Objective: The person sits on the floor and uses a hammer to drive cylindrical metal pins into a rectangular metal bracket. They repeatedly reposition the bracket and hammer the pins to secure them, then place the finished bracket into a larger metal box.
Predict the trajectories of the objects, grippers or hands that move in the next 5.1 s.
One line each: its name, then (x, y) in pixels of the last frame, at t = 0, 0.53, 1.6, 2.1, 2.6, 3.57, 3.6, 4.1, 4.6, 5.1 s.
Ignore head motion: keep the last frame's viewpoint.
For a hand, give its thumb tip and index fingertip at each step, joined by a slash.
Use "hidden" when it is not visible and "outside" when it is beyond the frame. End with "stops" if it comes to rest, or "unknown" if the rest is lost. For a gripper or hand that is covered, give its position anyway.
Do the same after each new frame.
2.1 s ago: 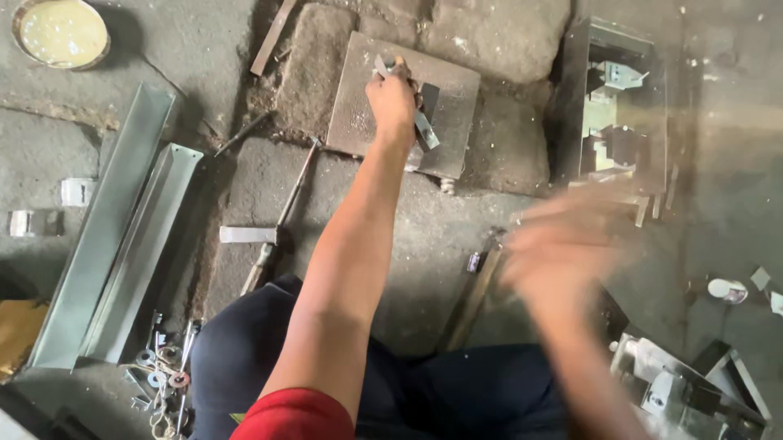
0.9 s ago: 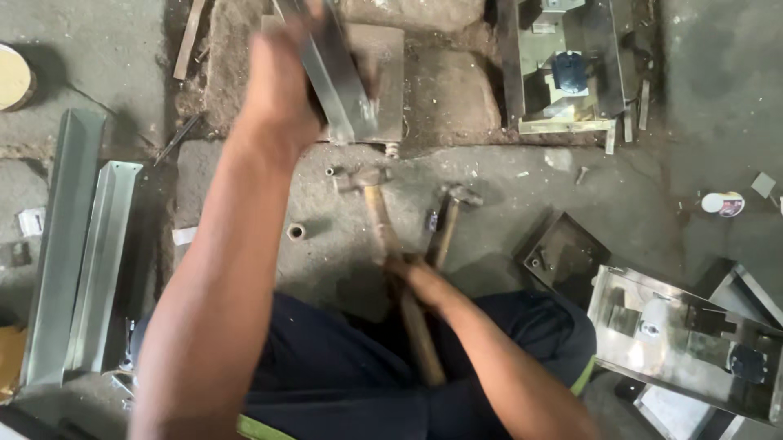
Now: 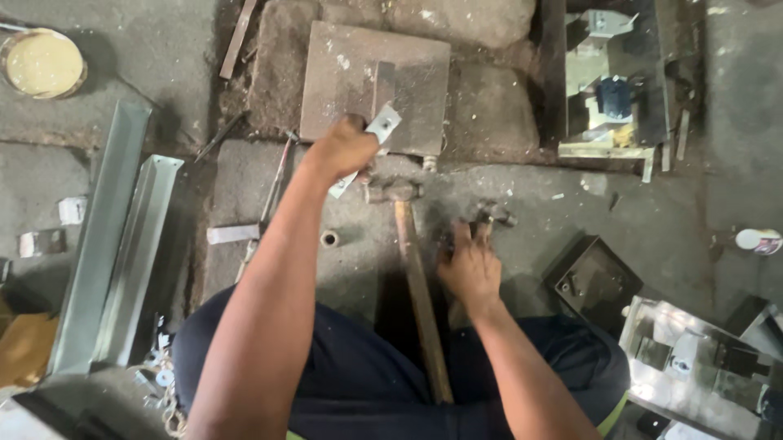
rectangular metal bracket: (367, 147) (360, 152) (363, 146) (366, 145) (361, 150) (369, 151) (368, 142) (374, 145) (372, 143) (352, 98)
large ball-peen hammer with wooden handle: (418, 287) (442, 281) (472, 208) (454, 212) (434, 217) (440, 212) (442, 205) (448, 193) (431, 209) (441, 294)
left hand: (367, 142)/(367, 136) (377, 156)/(364, 154) (365, 166)/(363, 166) (366, 163)/(365, 167) (368, 155)/(366, 161) (375, 160)/(369, 163) (376, 161)/(370, 162) (379, 155)/(379, 163) (383, 158)/(380, 160) (347, 102)/(345, 100)
right hand: (441, 248)/(455, 228) (424, 263)/(424, 245) (451, 209)/(464, 174) (441, 222)/(459, 175) (426, 228)/(443, 175) (434, 220)/(443, 171) (433, 217)/(445, 166) (431, 206)/(443, 154) (417, 216)/(431, 166) (411, 251)/(422, 214)

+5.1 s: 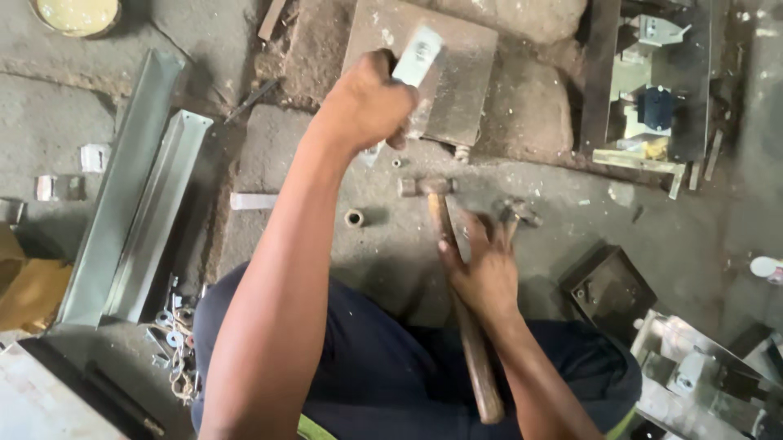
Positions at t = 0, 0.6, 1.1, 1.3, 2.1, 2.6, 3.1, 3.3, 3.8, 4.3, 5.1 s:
rectangular metal bracket: (406, 83) (376, 109) (426, 80) (419, 103) (424, 117) (424, 121) (423, 120) (423, 122) (426, 114) stops
large ball-peen hammer with wooden handle: (460, 293) (467, 299) (467, 299) (467, 299) (467, 299) (467, 299) (467, 299) (467, 299) (467, 299) (467, 299) (500, 202)
cylindrical metal pin: hidden (476, 204) (480, 201) (460, 113) (450, 106) hidden hidden hidden hidden hidden hidden
small metal nut: (396, 163) (396, 163) (396, 163) (396, 163) (396, 163) (396, 163) (437, 149) (454, 95) (450, 89) (448, 90) (442, 93)
left hand: (402, 87)/(396, 84) (380, 59)/(377, 64) (418, 80)/(423, 82) (415, 95)/(421, 89) (424, 117)/(426, 118) (418, 116)/(412, 112) (419, 114)/(415, 114) (428, 117)/(419, 125) (425, 118)/(423, 127) (422, 115)/(423, 122) (419, 122)/(418, 129)
right hand: (439, 248)/(456, 211) (473, 212)/(475, 192) (473, 202)/(480, 185) (451, 126)/(457, 110) (439, 112)/(442, 100) (446, 153)/(451, 143) (434, 147)/(436, 140) (462, 110)/(463, 85) (450, 103)/(460, 56) (479, 162)/(488, 153) (493, 219)/(520, 162)

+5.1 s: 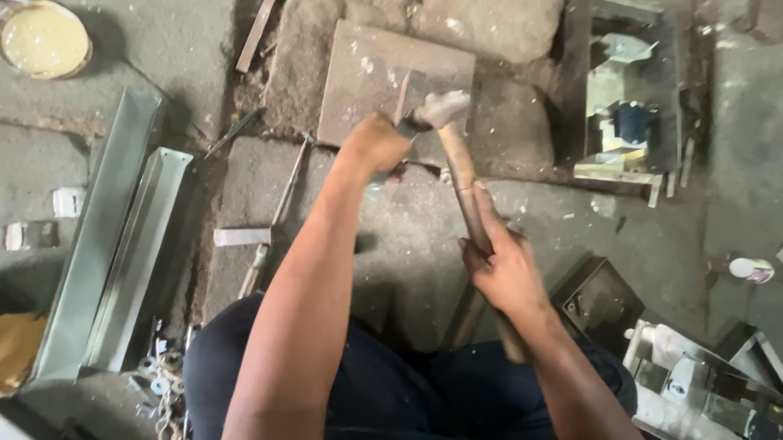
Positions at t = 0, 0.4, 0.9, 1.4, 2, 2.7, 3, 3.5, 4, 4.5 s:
rectangular metal bracket: (399, 139) (398, 139) (400, 143) (385, 154) (396, 148) (397, 145) (402, 140) (403, 137) (402, 135) (395, 142)
large ball-peen hammer with wooden handle: (477, 226) (522, 220) (471, 307) (471, 307) (471, 307) (471, 307) (471, 307) (535, 211) (503, 212) (503, 230)
right hand: (471, 243)/(493, 188) (497, 259)/(540, 189) (470, 246)/(474, 215) (415, 130)/(407, 117) (423, 127)/(426, 103) (428, 132)/(430, 95) (466, 239)/(467, 224) (507, 269)/(555, 214) (479, 250)/(519, 187) (489, 254)/(504, 196)

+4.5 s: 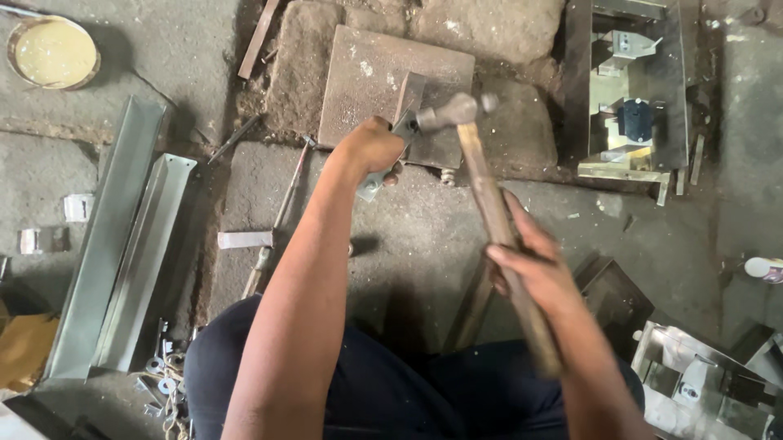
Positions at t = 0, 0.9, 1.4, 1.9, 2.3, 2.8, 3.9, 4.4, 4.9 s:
rectangular metal bracket: (394, 149) (395, 149) (389, 139) (392, 132) (392, 123) (388, 120) (393, 118) (392, 114) (394, 106)
large ball-peen hammer with wooden handle: (502, 232) (489, 312) (481, 308) (496, 297) (513, 237) (466, 193) (606, 147) (700, 190) (709, 179)
small metal nut: (421, 127) (430, 131) (457, 279) stops
left hand: (394, 149)/(398, 155) (398, 143)/(401, 153) (390, 132)/(398, 148) (389, 129)/(388, 125) (390, 136)/(393, 143) (394, 137)/(393, 149) (384, 132)/(388, 142) stops
right hand: (489, 257)/(503, 199) (437, 146)/(435, 129) (465, 293)/(470, 270) (477, 301)/(486, 263) (487, 258)/(515, 202) (455, 225)/(480, 174) (510, 191)/(520, 173) (521, 191)/(535, 165) (570, 185)/(578, 156)

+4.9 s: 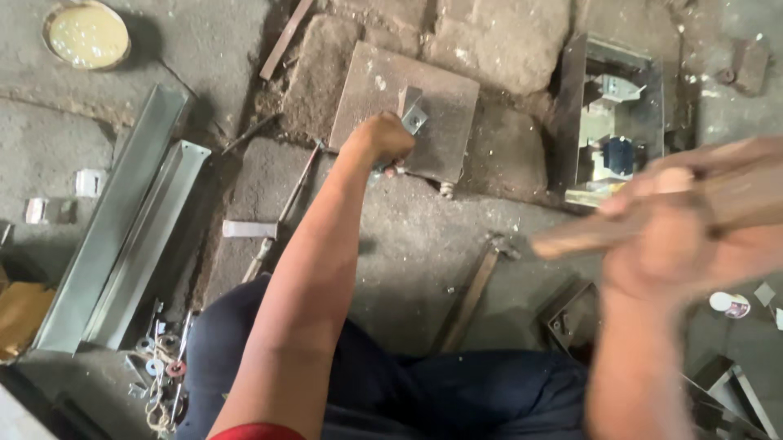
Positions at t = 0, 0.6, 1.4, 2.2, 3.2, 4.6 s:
rectangular metal bracket: (405, 132) (405, 138) (404, 141) (399, 133) (397, 139) (426, 106)
large ball-peen hammer with wooden handle: (679, 208) (662, 214) (505, 182) (650, 206) (613, 180) (454, 301)
left hand: (395, 153)/(393, 158) (395, 154)/(397, 164) (394, 151)/(392, 152) (390, 146)/(387, 146) (390, 153)/(387, 158) (437, 123)/(430, 117)
right hand: (562, 211)/(570, 187) (505, 215)/(514, 195) (502, 233)/(523, 225) (534, 206)/(550, 186) (539, 193)/(558, 188) (440, 303)/(437, 296)

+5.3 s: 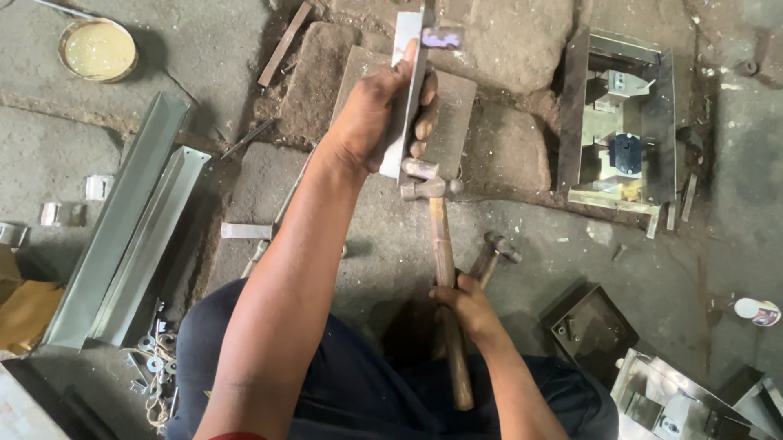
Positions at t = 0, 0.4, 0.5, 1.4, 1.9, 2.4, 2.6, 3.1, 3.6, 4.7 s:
rectangular metal bracket: (407, 95) (402, 81) (417, 83) (521, 269) (481, 293) (430, 271) (373, 167) (363, 152) (378, 158) (386, 110)
large ball-peen hammer with wooden handle: (447, 287) (450, 286) (451, 287) (519, 414) (519, 414) (519, 414) (498, 363) (486, 284) (437, 249) (463, 328)
cylindrical metal pin: (443, 39) (433, 16) (433, 33) (538, 223) (451, 243) (408, 161) (395, 137) (377, 121) (394, 130) (399, 57)
left hand: (404, 48)/(427, 94) (390, 37)/(431, 66) (395, 37)/(444, 55) (482, 204)/(505, 241) (494, 269)/(483, 226) (414, 271)/(407, 262) (377, 192)/(373, 194) (370, 177)/(365, 180) (377, 182)/(375, 185) (393, 91)/(397, 112)
right hand: (435, 292)/(437, 287) (437, 292)/(434, 284) (437, 292)/(434, 286) (530, 309)/(511, 273) (512, 313)/(480, 304) (491, 275)/(475, 277) (451, 290)/(456, 281) (461, 281)/(490, 235) (446, 261)/(462, 207) (449, 294)/(463, 254)

